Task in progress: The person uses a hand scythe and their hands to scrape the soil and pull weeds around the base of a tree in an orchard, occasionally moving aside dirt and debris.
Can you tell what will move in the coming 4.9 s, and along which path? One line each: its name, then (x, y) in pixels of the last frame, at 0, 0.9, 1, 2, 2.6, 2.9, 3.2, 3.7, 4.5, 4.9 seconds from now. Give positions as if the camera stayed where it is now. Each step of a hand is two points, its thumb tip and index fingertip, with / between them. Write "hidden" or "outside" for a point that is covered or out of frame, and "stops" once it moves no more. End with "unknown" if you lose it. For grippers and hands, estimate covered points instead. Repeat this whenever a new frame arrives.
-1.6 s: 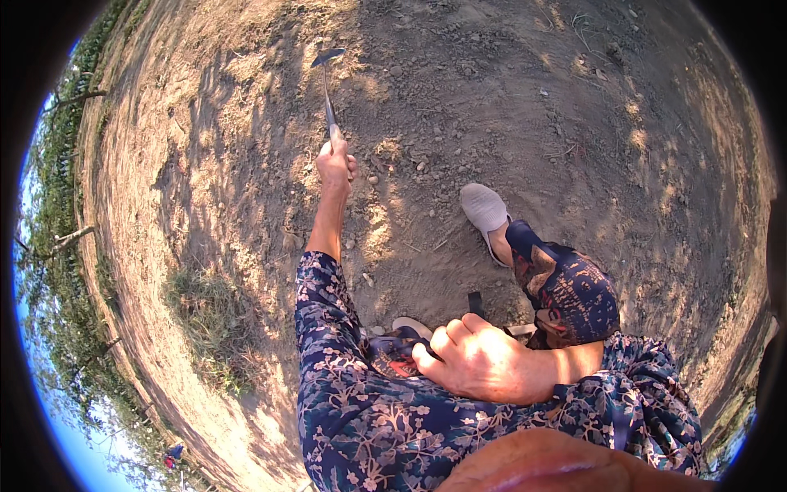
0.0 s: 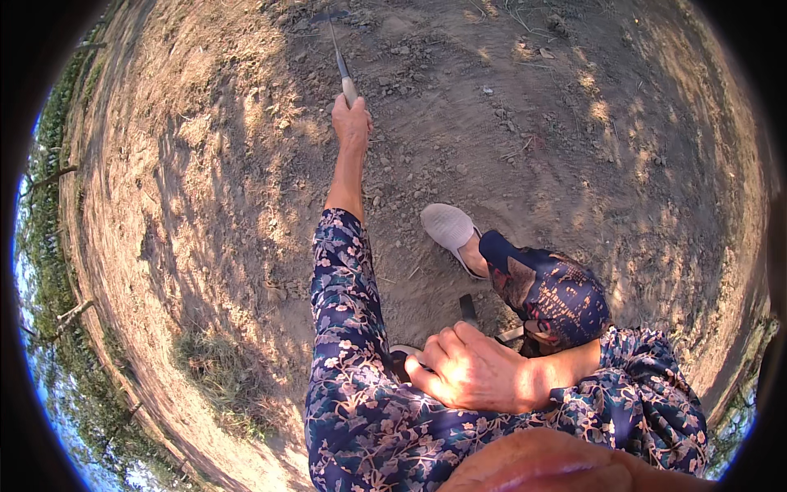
hand hoe with wooden handle: (343, 69) (422, 80) (423, 89) (374, 119) (403, 193) (342, 284) (365, 319) (322, 285) (355, 381) (323, 368)
left hand: (363, 102)/(362, 104) (433, 111)/(432, 111) (437, 129)/(436, 128) (382, 152)/(381, 155) (396, 239)/(394, 227) (354, 324)/(351, 317) (375, 358)/(372, 350) (349, 314)/(351, 311) (382, 391)/(384, 391) (345, 375)/(350, 376)
right hand: (438, 381)/(424, 356) (446, 369)/(429, 347) (444, 370)/(428, 348) (443, 375)/(426, 352) (445, 410)/(435, 395) (454, 453)/(424, 448) outside outside (408, 444)/(390, 447) (400, 436)/(376, 434)

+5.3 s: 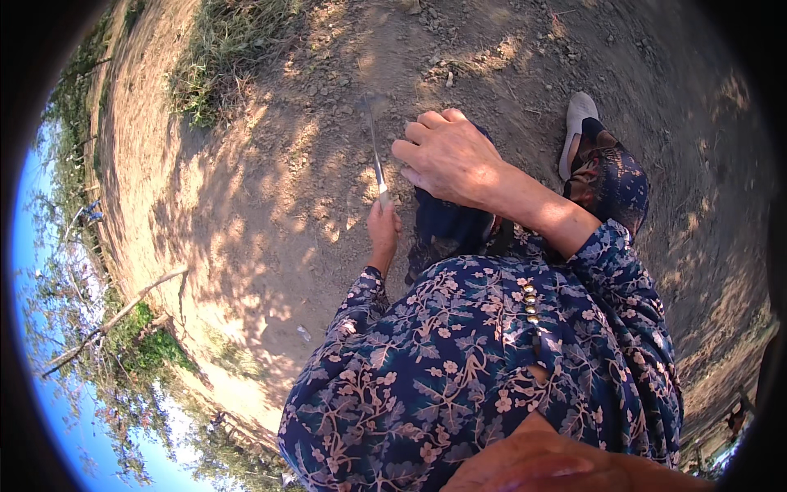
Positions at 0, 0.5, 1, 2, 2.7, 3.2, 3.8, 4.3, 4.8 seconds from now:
hand hoe with wooden handle: (379, 170) (308, 78) (361, 220) (335, 203) (283, 212) (286, 228) (300, 251) (317, 257) (304, 271)
left hand: (387, 199)/(389, 203) (322, 93)/(324, 99) (381, 235)/(383, 239) (360, 216)/(363, 219) (306, 221)/(309, 224) (310, 234)/(312, 238) (322, 260)/(325, 262) (338, 262)/(343, 264) (323, 271)/(326, 273)
right hand: (410, 171)/(410, 156) (406, 169)/(406, 151) (407, 169)/(403, 151) (417, 168)/(410, 148) (423, 176)/(405, 159) (413, 172)/(397, 160) (396, 180)/(380, 168) (389, 176)/(375, 171) (394, 171)/(379, 166)

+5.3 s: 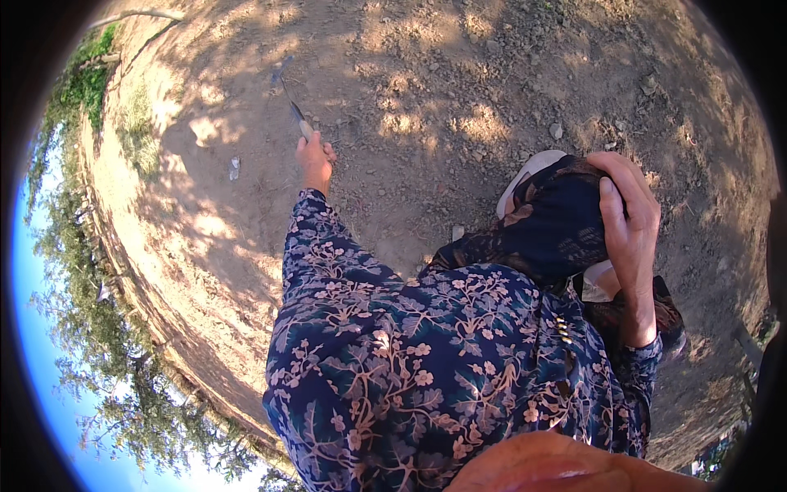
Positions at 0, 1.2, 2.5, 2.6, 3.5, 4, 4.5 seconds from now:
hand hoe with wooden handle: (296, 112) (302, 155) (713, 195) (704, 220) (703, 226) (712, 228) (734, 218)
small wooden folding stool with black straps: hidden hidden hidden hidden (489, 235) (534, 206) (584, 199)
left hand: (318, 132)/(317, 137) (324, 163)/(322, 167) (660, 229)/(674, 194) (640, 231)/(658, 206) (502, 178)/(499, 177) (516, 166)/(512, 165) (598, 178)/(597, 179)
right hand: (609, 182)/(603, 164) (596, 157)/(585, 137) (670, 178)/(662, 169) (684, 206)/(677, 203) (693, 230)/(690, 215) (705, 230)/(700, 215) (726, 218)/(720, 206)

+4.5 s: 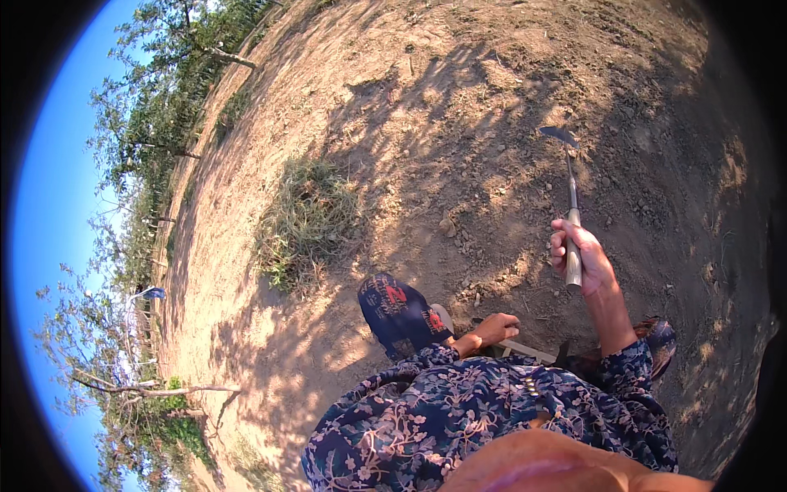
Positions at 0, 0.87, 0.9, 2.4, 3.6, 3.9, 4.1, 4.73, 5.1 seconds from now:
hand hoe with wooden handle: (573, 197) (502, 198) (504, 202) (549, 234) (612, 245) (587, 223) (586, 239) (536, 253) (564, 245)
small wooden folding stool with black straps: (524, 353) hidden hidden (546, 355) stops
left hand: (514, 334)/(518, 331) (546, 278)/(549, 267) (550, 277)/(553, 267) (515, 339)/(541, 338) (598, 283)/(618, 265) (593, 230)/(596, 215) (581, 224)/(582, 216) (506, 266)/(498, 262) (533, 277)/(534, 278)
right hand: (568, 220)/(557, 223) (532, 240)/(530, 245) (536, 240)/(534, 245) (549, 251)/(548, 259) (602, 228)/(589, 235) (611, 234)/(597, 241) (621, 238)/(609, 237) (577, 226)/(565, 222) (528, 261)/(514, 257)

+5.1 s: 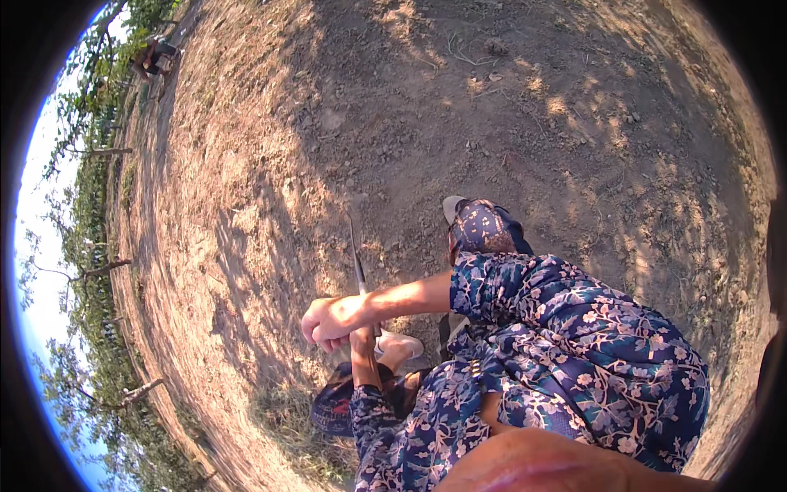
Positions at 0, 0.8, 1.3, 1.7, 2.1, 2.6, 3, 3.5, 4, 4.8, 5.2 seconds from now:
hand hoe with wooden handle: (359, 268) (311, 182) (358, 212) (314, 138) (351, 179) (342, 174) (309, 143) (301, 126) (320, 152) (346, 129) (347, 148)
left hand: (374, 308)/(376, 308) (331, 198)/(326, 199) (378, 234)/(372, 229) (327, 162)/(324, 164) (367, 196)/(359, 193) (353, 199)/(344, 195) (328, 166)/(325, 167) (314, 154)/(309, 153) (335, 176)/(326, 170) (366, 160)/(358, 154) (367, 183)/(360, 177)
right hand: (319, 339)/(315, 346) (311, 336)/(308, 336) (331, 364)/(328, 363) (304, 299)/(291, 292) (318, 322)/(310, 320) (312, 314)/(300, 311) (308, 292)/(290, 283) (307, 282)/(285, 271) (309, 287)/(293, 284) (319, 290)/(299, 286) (316, 299)/(298, 298)

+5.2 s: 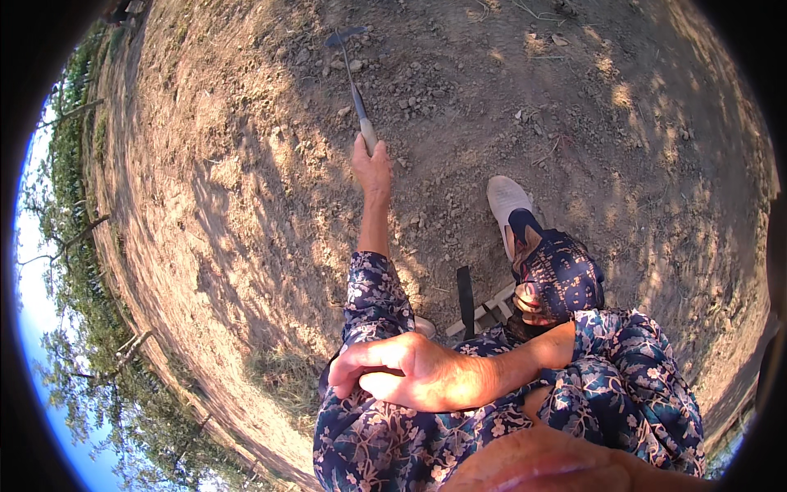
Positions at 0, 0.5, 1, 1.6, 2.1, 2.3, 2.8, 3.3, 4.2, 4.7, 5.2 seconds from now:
hand hoe with wooden handle: (358, 101) (376, 54) (459, 136) (472, 56) (483, 135) (516, 76) (498, 159) (424, 218) (323, 216) (385, 233) (327, 208)
left hand: (383, 149)/(373, 139) (393, 93)/(389, 90) (455, 185)/(441, 165) (478, 98)/(472, 93) (478, 178)/(470, 157) (511, 118)/(508, 113) (484, 205)/(479, 184) (441, 255)/(434, 248) (351, 231)/(348, 231) (415, 261)/(410, 255) (349, 222)/(350, 224)
right hand: (365, 389)/(340, 387) (378, 387)/(340, 382) (368, 390)/(341, 390) (369, 380)/(358, 388) (377, 399)/(345, 401) (386, 380)/(350, 382) (379, 378)/(352, 383) (377, 342)/(354, 345) (385, 392)/(375, 391) (382, 419)/(378, 420) (376, 411)/(367, 409)

